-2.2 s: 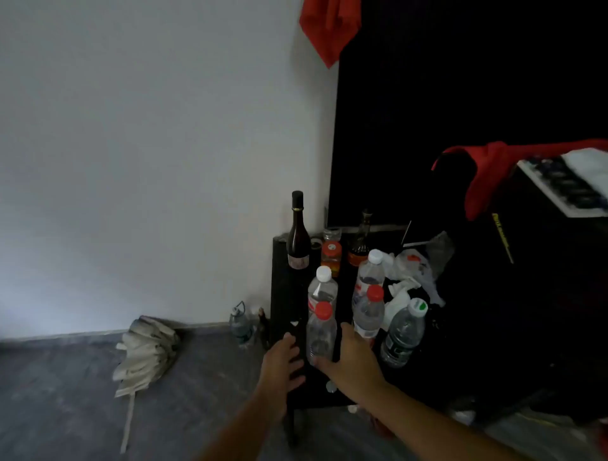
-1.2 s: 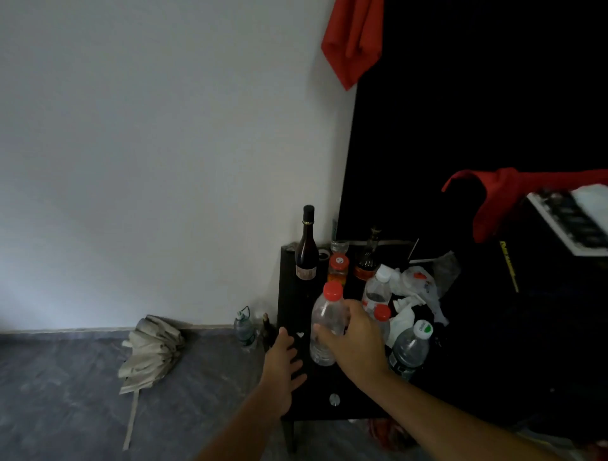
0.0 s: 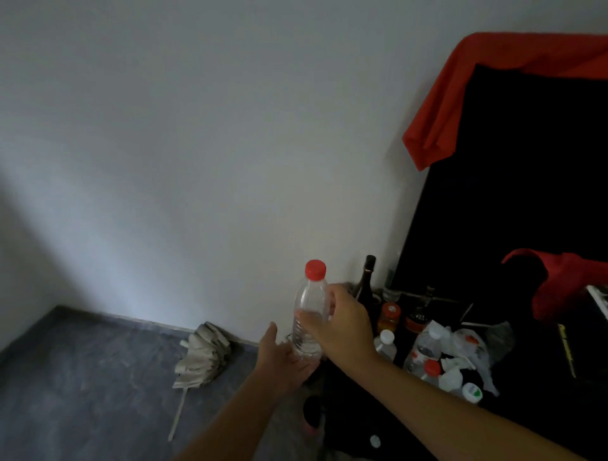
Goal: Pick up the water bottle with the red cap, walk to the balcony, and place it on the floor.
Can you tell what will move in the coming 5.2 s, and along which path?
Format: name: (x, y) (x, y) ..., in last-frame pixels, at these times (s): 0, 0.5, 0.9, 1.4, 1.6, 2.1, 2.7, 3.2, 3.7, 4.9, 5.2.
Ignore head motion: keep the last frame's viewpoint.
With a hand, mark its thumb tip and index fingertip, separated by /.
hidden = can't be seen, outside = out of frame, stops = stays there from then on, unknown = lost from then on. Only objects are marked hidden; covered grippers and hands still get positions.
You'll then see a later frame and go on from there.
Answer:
clear unlabeled bottle with red cap: (311, 310) (163, 371) outside outside hidden hidden hidden hidden hidden hidden hidden
left hand: (277, 324)/(310, 345) (129, 396)/(185, 392) outside outside outside unknown
right hand: (298, 310)/(318, 293) (143, 376)/(174, 327) outside outside unknown

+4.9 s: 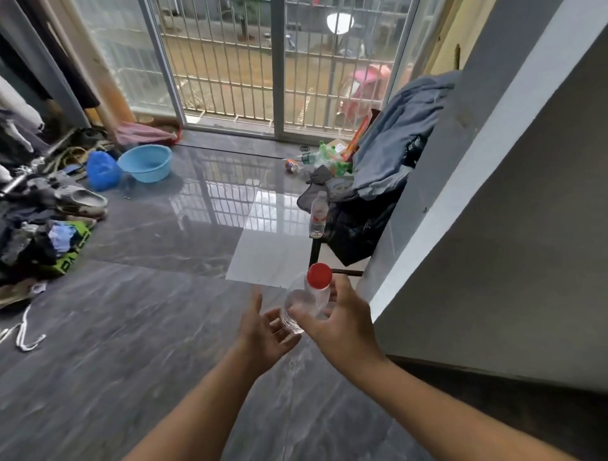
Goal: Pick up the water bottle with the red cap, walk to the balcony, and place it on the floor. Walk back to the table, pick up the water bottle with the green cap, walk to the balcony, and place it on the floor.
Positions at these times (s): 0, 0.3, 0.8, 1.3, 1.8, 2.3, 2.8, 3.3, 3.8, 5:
clear unlabeled bottle with red cap: (306, 298) (297, 323) (297, 351) (297, 361) (299, 364) (303, 365) (303, 365) (303, 365) (303, 365) hidden
left hand: (262, 290)/(294, 311) (263, 315)/(291, 332) (275, 344)/(288, 353) (282, 353)/(290, 361) (288, 354)/(291, 361) (284, 336)/(277, 335) (296, 293)/(283, 295) (356, 211)/(328, 210) (414, 205)/(387, 203) unknown
right hand: (289, 305)/(315, 283) (285, 329)/(302, 311) (290, 355)/(300, 344) (291, 366)/(300, 355) (293, 372)/(304, 351) (307, 342)/(315, 345) (326, 298)/(343, 298) (385, 226)/(399, 227) (454, 212)/(469, 215) unknown

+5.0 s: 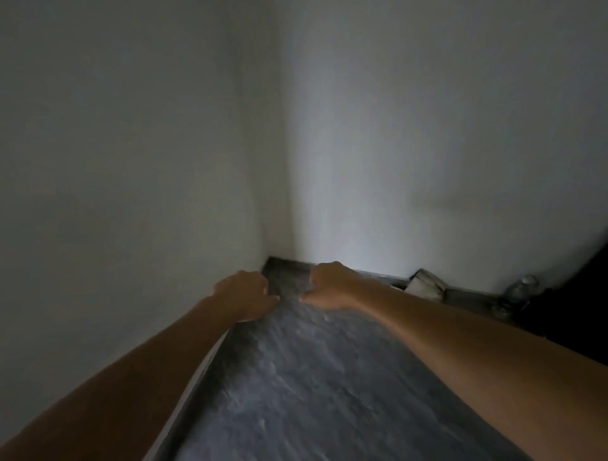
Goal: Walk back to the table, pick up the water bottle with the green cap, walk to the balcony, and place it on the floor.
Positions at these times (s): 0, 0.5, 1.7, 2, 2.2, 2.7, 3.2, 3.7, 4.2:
left hand: (280, 296)/(264, 294) (432, 273)/(415, 269) outside outside outside outside outside outside outside
right hand: (299, 295)/(315, 294) (464, 290)/(475, 296) outside outside outside outside outside outside outside

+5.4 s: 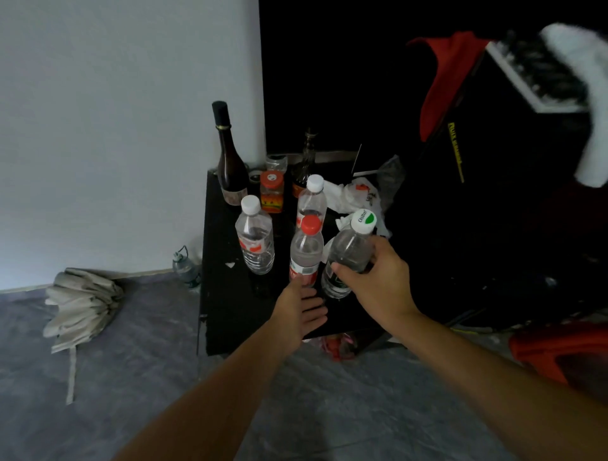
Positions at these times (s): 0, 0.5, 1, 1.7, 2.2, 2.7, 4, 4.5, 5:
water bottle with green-and-white cap: (348, 255) (346, 176) (212, 120) outside hidden hidden hidden hidden hidden
left hand: (306, 273)/(320, 293) (278, 210)/(328, 230) (178, 173)/(253, 188) outside unknown
right hand: (333, 264)/(354, 242) (321, 186)/(354, 145) (167, 132)/(216, 87) outside unknown

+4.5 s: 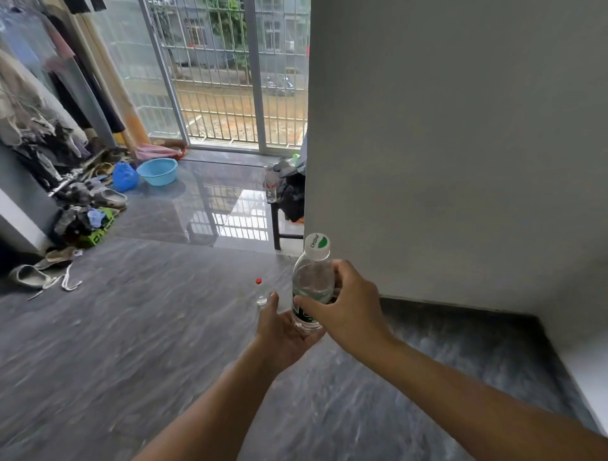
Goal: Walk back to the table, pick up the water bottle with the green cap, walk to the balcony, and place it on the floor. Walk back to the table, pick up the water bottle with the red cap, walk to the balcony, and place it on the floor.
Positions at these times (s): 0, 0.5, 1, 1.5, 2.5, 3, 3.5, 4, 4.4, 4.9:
water bottle with green-and-white cap: (313, 282) (279, 196) (251, 168) (262, 199) (272, 281) (269, 289) (268, 291) (268, 286) stops
left hand: (278, 291)/(322, 306) (261, 224)/(294, 232) (247, 198)/(271, 206) (255, 219)/(277, 230) (264, 289)/(273, 301) (259, 291)/(267, 300) (264, 296)/(269, 299) (258, 285)/(259, 288) (254, 249)/(250, 251) (254, 182)/(247, 183)
right hand: (291, 299)/(315, 265) (266, 214)/(284, 193) (244, 183)/(260, 172) (255, 212)/(267, 201) (267, 287)/(275, 280) (265, 296)/(272, 289) (265, 298)/(271, 289) (266, 284)/(274, 278) (265, 247)/(273, 249) (277, 183)/(282, 182)

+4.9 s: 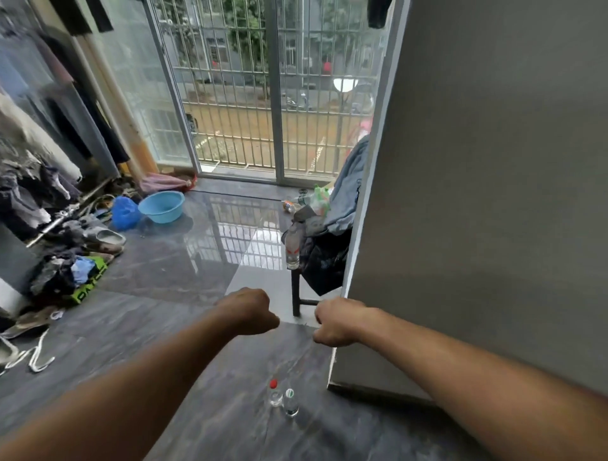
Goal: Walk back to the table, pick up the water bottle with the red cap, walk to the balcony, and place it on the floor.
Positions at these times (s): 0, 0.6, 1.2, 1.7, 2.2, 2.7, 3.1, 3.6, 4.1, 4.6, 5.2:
left hand: (277, 317)/(265, 316) (327, 329)/(308, 324) outside unknown
right hand: (320, 330)/(330, 329) (366, 366)/(384, 361) outside unknown

